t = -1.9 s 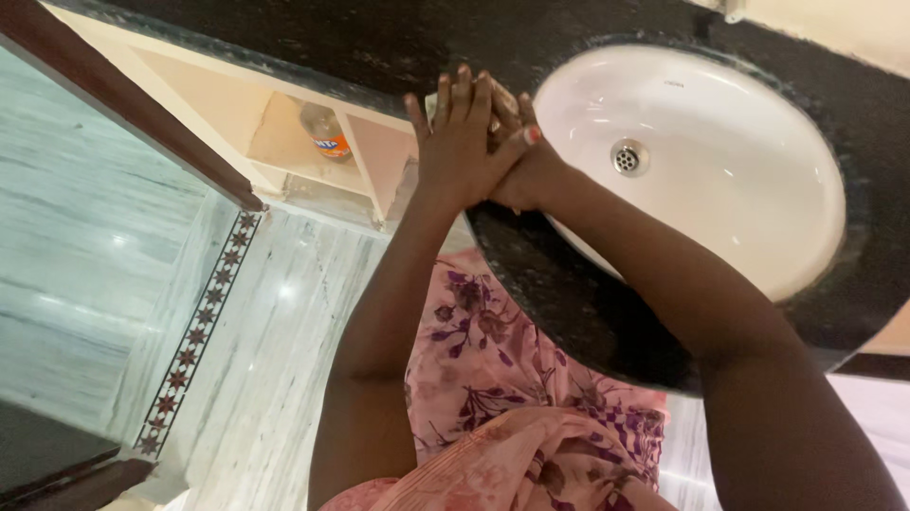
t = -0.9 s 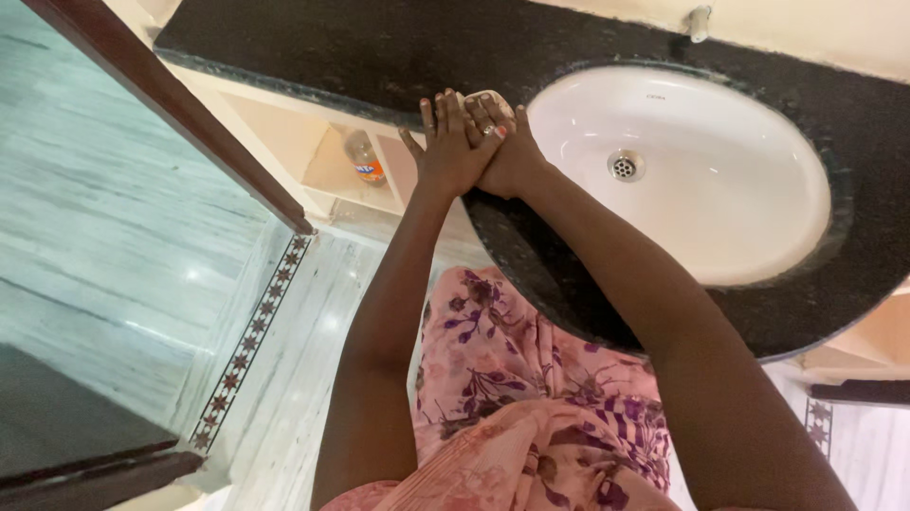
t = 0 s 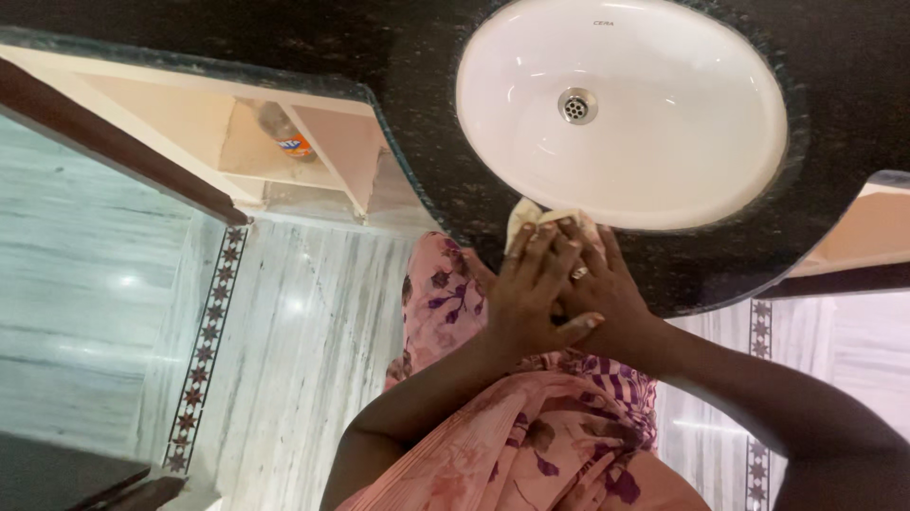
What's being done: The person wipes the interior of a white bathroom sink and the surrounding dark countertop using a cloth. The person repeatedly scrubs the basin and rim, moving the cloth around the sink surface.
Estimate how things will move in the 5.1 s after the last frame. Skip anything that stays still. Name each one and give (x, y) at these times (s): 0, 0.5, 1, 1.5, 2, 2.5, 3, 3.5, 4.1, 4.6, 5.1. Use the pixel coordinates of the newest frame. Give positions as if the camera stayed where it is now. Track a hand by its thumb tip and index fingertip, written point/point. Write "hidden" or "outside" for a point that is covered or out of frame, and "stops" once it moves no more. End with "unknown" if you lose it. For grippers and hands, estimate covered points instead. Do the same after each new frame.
cream patterned cloth: (547, 226) (417, 84) outside (435, 121) (660, 261) (771, 198) (596, 265) (455, 158) (593, 230) (795, 123) (791, 126)
left hand: (600, 316)/(571, 242) (456, 115)/(416, 74) (430, 12)/outside (503, 161)/(469, 102) (708, 366)/(711, 274) (816, 285)/(800, 201) (618, 370)/(596, 275) (452, 205)/(443, 150) (618, 296)/(593, 228) (779, 185)/(769, 108) (756, 195)/(759, 117)
right hand: (543, 316)/(536, 249) (397, 187)/(396, 102) (373, 73)/outside (450, 214)/(434, 142) (610, 321)/(629, 256) (720, 237)/(759, 188) (563, 303)/(589, 270) (435, 249)/(445, 167) (590, 326)/(594, 246) (814, 162)/(773, 127) (774, 164)/(765, 129)

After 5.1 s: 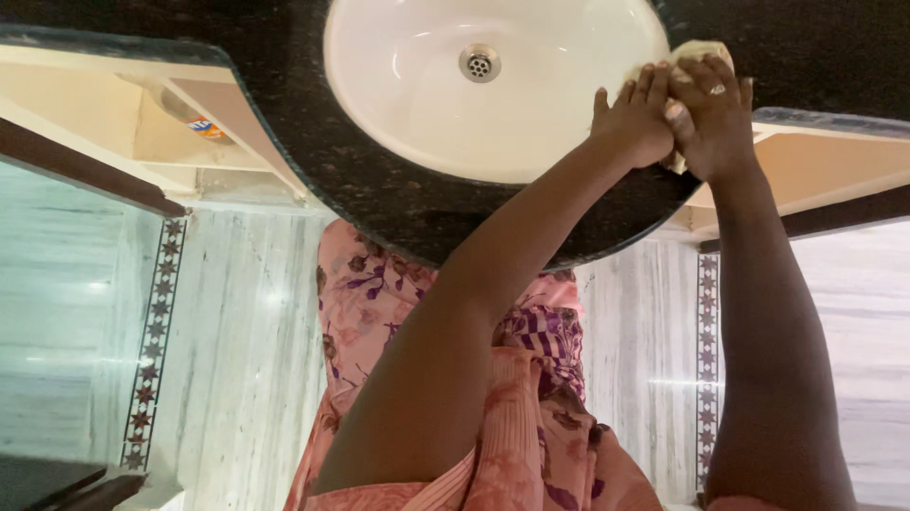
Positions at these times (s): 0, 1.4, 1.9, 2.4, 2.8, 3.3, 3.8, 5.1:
cream patterned cloth: (691, 68) outside (387, 33) (523, 93) (655, 152) outside outside (457, 46)
left hand: (670, 145)/(664, 62) outside outside outside outside outside outside unknown
right hand: (669, 109)/(669, 74) outside unknown

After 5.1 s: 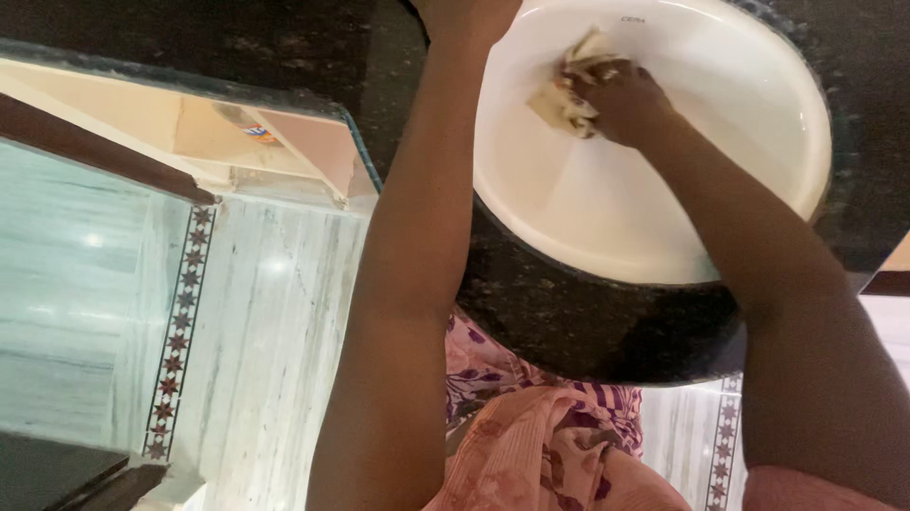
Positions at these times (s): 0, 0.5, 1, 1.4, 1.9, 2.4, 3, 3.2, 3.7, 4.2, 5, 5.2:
cream patterned cloth: (572, 85) (521, 217) (659, 113) (514, 201) (629, 104) (510, 174) (534, 224) (562, 219) (571, 199) (638, 111) (608, 130) (527, 196)
right hand: (583, 134)/(571, 89) (541, 226)/(558, 222) (608, 142)/(633, 122) (515, 206)/(505, 186) (605, 143)/(633, 90) (527, 212)/(490, 166) (551, 224)/(545, 209) (553, 217)/(542, 192) (562, 180)/(559, 163) (608, 165)/(631, 136) (590, 159)/(607, 125) (543, 214)/(530, 163)

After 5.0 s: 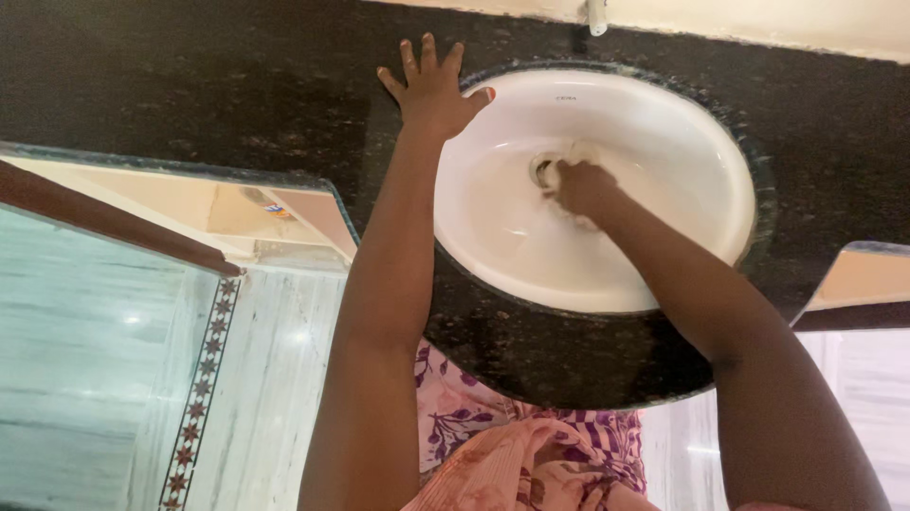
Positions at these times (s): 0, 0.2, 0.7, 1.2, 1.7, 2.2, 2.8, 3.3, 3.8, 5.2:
cream patterned cloth: (559, 176) (485, 236) (671, 184) (517, 97) (610, 238) (486, 154) (577, 271) (538, 192) (504, 240) (533, 241)
left hand: (489, 94)/(457, 43) (488, 93)/(457, 40) (493, 90)/(460, 39) (491, 92)/(460, 39) (494, 83)/(463, 24) (487, 91)/(458, 34) (492, 85)/(462, 25) (489, 90)/(460, 32) stops
right hand: (544, 202)/(559, 172) (498, 251)/(487, 208) (697, 206)/(680, 175) (529, 125)/(518, 118) (615, 261)/(631, 265) (502, 168)/(486, 158) (585, 277)/(592, 278) (551, 209)/(557, 196) (505, 245)/(501, 225) (526, 244)/(537, 246)

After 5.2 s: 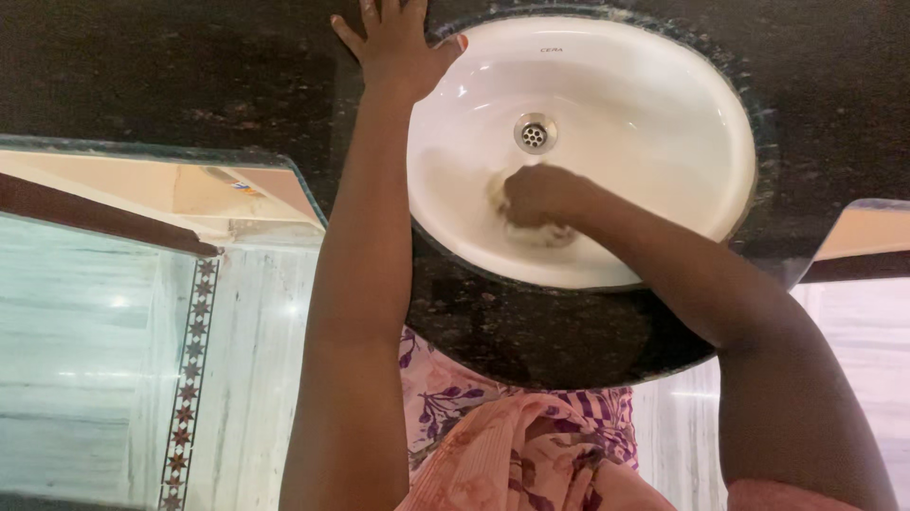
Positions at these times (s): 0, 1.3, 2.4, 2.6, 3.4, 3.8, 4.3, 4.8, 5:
cream patterned cloth: (520, 213) (533, 154) (551, 132) (524, 211) (559, 263) (709, 55) (468, 29) (676, 201) (523, 233)
left hand: (458, 44)/outside (467, 49)/outside (484, 295)/(469, 232) (492, 362)/(484, 296) (467, 146)/(435, 96) (464, 109)/(405, 59) (440, 133)/(414, 60) (456, 126)/(413, 62) (464, 105)/(410, 56)
right hand: (513, 218)/(525, 218) (550, 182)/(535, 153) (562, 158)/(566, 146) (525, 212)/(525, 205) (588, 281)/(587, 260) (728, 94)/(739, 67) (509, 76)/(469, 48) (656, 230)/(664, 220) (536, 247)/(541, 240)

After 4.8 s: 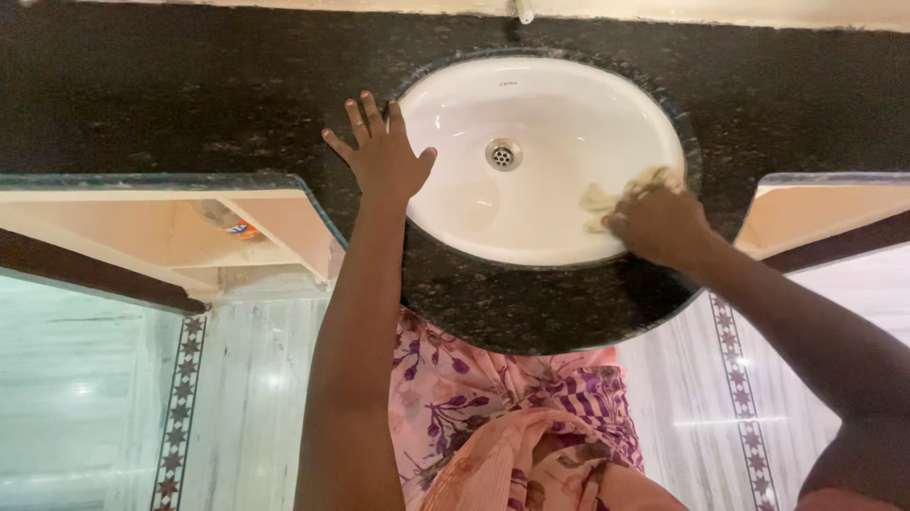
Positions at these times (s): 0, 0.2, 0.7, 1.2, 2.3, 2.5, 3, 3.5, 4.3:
cream patterned cloth: (626, 199) (501, 240) (501, 193) (448, 137) (634, 235) (672, 162) (457, 57) (617, 87) (572, 247)
left hand: (432, 155)/(389, 105) (438, 135)/(387, 100) (443, 141)/(392, 100) (443, 143)/(390, 102) (437, 144)/(393, 100) (437, 141)/(393, 100) (434, 139)/(390, 96) (432, 142)/(394, 95) (430, 145)/(395, 109)
right hand: (614, 225)/(619, 217) (514, 249)/(517, 245) (522, 217)/(500, 199) (444, 183)/(437, 161) (659, 236)/(654, 215) (689, 167)/(705, 146) (476, 81)/(465, 47) (633, 102)/(629, 76) (606, 267)/(596, 231)

